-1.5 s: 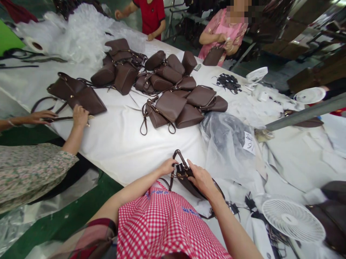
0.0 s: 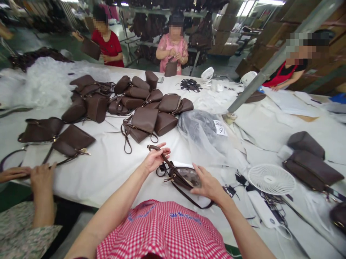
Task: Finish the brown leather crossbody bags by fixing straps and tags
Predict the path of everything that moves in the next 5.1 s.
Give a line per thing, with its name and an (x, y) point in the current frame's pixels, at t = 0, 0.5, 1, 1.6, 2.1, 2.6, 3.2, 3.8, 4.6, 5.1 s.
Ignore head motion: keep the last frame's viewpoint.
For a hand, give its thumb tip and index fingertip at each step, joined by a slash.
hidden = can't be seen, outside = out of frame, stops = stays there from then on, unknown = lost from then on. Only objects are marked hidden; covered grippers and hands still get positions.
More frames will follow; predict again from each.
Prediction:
brown leather crossbody bag: (187, 178) (195, 171) (179, 179) (170, 248) (188, 194) (189, 183) (185, 186) (185, 189) (179, 185) (179, 185)
black hang tag: (162, 168) (165, 169) hidden hidden hidden hidden hidden (162, 200) (159, 196) (158, 193)
left hand: (164, 151)/(166, 145) (134, 167)/(132, 167) (63, 228)/(67, 211) unknown
right hand: (194, 187)/(193, 164) (208, 174)/(209, 169) (189, 173)/(187, 167) unknown

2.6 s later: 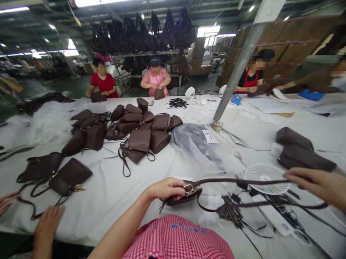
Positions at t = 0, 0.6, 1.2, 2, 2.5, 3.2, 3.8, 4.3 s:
brown leather crossbody bag: (180, 194) (179, 198) (178, 201) (174, 199) (175, 199) (174, 195) stops
black hang tag: hidden hidden (158, 216) (156, 214) (156, 212) stops
left hand: (187, 196)/(186, 199) (156, 173)/(158, 180) (157, 167)/(160, 170) (167, 167)/(169, 170) (167, 168)/(169, 174) (169, 166)/(171, 170) (147, 162)/(149, 166) (177, 176)/(174, 180)

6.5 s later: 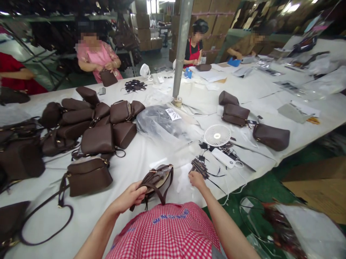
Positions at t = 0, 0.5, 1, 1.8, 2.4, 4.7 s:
brown leather crossbody bag: (157, 181) (158, 182) (156, 182) (157, 184) (152, 188) (154, 183)
white paper strip: hidden (187, 171) (187, 171) (200, 177) (176, 184) (139, 176)
left hand: (148, 188)/(146, 191) (148, 188)/(146, 191) (141, 181)/(139, 191) (138, 177)/(139, 188) (134, 177)/(135, 187) (145, 182)/(145, 167)
right hand: (189, 174)/(188, 177) (187, 175)/(187, 174) (190, 178)/(190, 174) (191, 177)/(190, 175) (172, 177)/(167, 183) unknown

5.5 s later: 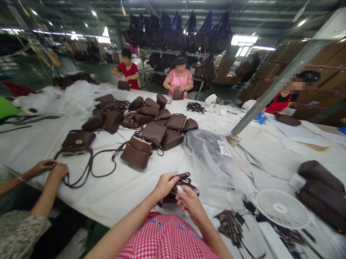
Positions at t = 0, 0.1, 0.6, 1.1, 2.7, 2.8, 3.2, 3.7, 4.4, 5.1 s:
brown leather crossbody bag: (178, 193) (174, 193) (174, 196) (176, 198) (181, 195) (186, 196) (184, 195) (181, 194) (180, 188) (181, 191)
white paper strip: (180, 191) (183, 188) (182, 184) (181, 188) (182, 177) (184, 177) (182, 177) (181, 177) (166, 174) (154, 177)
left hand: (178, 178)/(179, 181) (178, 177)/(178, 182) (180, 183)/(177, 190) (180, 190)/(181, 196) (184, 182)/(188, 187) (186, 188)/(190, 193) unknown
right hand: (176, 188)/(177, 187) (178, 189)/(180, 187) (181, 191)/(179, 188) (181, 187)/(184, 177) (184, 173)/(184, 175) (181, 174)/(182, 173) (173, 174)/(169, 173) (192, 175)/(185, 168) (213, 182)/(207, 177) (219, 190)/(215, 192)

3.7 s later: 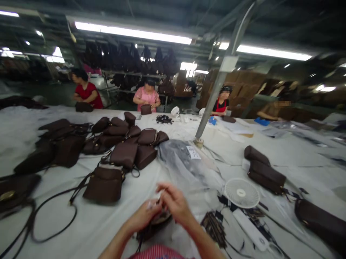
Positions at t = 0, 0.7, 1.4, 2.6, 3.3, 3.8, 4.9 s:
brown leather crossbody bag: (157, 224) (157, 216) (160, 218) (160, 215) (155, 206) (158, 205) (161, 211)
white paper strip: (154, 203) (138, 205) (125, 215) (152, 206) (166, 199) (169, 200) hidden
left hand: (164, 203)/(164, 211) (145, 206)/(143, 204) (141, 206)/(139, 203) (161, 206)/(164, 202) (162, 224)/(168, 214) (167, 221)/(166, 223) (167, 226)/(171, 219)
right hand: (163, 197)/(156, 191) (187, 195)/(182, 191) (196, 200)/(193, 204) (174, 208)/(175, 211) (165, 203)/(166, 206) (165, 196)/(166, 204) (166, 211)/(157, 210)

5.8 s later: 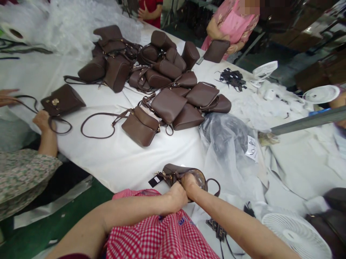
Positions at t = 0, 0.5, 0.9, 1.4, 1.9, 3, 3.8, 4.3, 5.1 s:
brown leather crossbody bag: (183, 181) (184, 182) (189, 184) (190, 187) (193, 190) (188, 187) stops

